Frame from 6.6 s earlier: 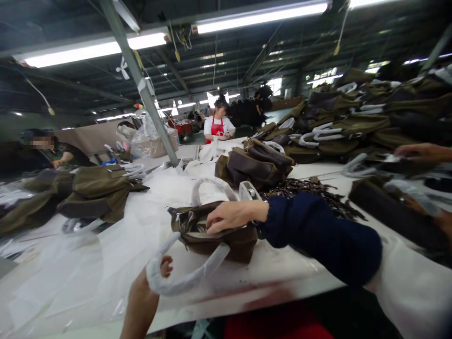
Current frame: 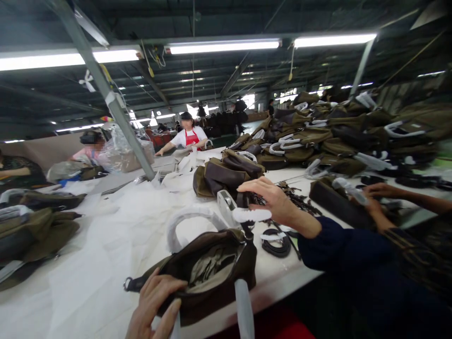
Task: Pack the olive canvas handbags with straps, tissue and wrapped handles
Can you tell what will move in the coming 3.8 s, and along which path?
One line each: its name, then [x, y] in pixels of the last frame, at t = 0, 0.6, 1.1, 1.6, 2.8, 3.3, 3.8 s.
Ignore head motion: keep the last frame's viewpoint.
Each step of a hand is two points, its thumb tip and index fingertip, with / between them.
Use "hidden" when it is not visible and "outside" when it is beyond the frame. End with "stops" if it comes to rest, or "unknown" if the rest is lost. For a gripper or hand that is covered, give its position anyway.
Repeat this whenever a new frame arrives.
olive canvas handbag with wrapped handles: [201, 275] [196, 280] [199, 269] [195, 283] [198, 268] [197, 258] [197, 258]
coiled dark shoulder strap: [251, 203] [198, 263] [199, 252] hidden [203, 255] [199, 241] hidden
left hand: [177, 303]/[185, 292] [182, 303]/[177, 312] [200, 285]/[196, 295] [197, 286]/[185, 299] unknown
right hand: [246, 206]/[239, 194] [201, 249]/[197, 246] [201, 239]/[196, 239] unknown

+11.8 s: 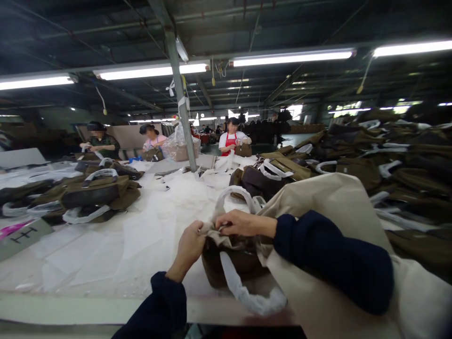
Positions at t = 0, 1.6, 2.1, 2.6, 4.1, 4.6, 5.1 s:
olive canvas handbag with wrapped handles: [233, 259] [244, 248] [247, 254] [250, 260] [250, 243] [252, 249] [249, 249]
beige tissue paper sheet: [314, 221] [281, 191] [257, 218] [234, 245] [260, 232] [257, 235] [254, 238]
left hand: [209, 228]/[207, 234] [272, 261]/[278, 245] unknown
right hand: [221, 236]/[217, 237] [283, 200]/[271, 197] unknown

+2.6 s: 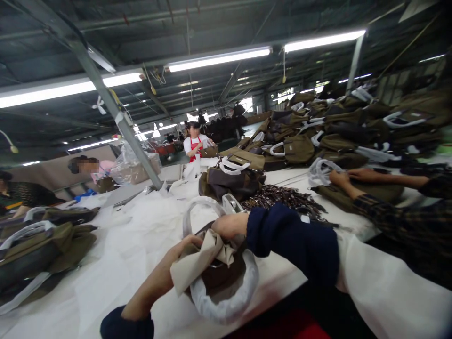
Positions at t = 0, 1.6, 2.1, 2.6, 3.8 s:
olive canvas handbag with wrapped handles: [218, 268] [217, 250] [218, 256] stops
beige tissue paper sheet: [203, 258] [226, 234] [223, 238] [220, 243] hidden
left hand: [201, 262]/[205, 242] [219, 244]/[225, 235] unknown
right hand: [220, 239]/[220, 239] [234, 221]/[233, 213] [235, 221]/[238, 222] [242, 218]/[244, 219] unknown

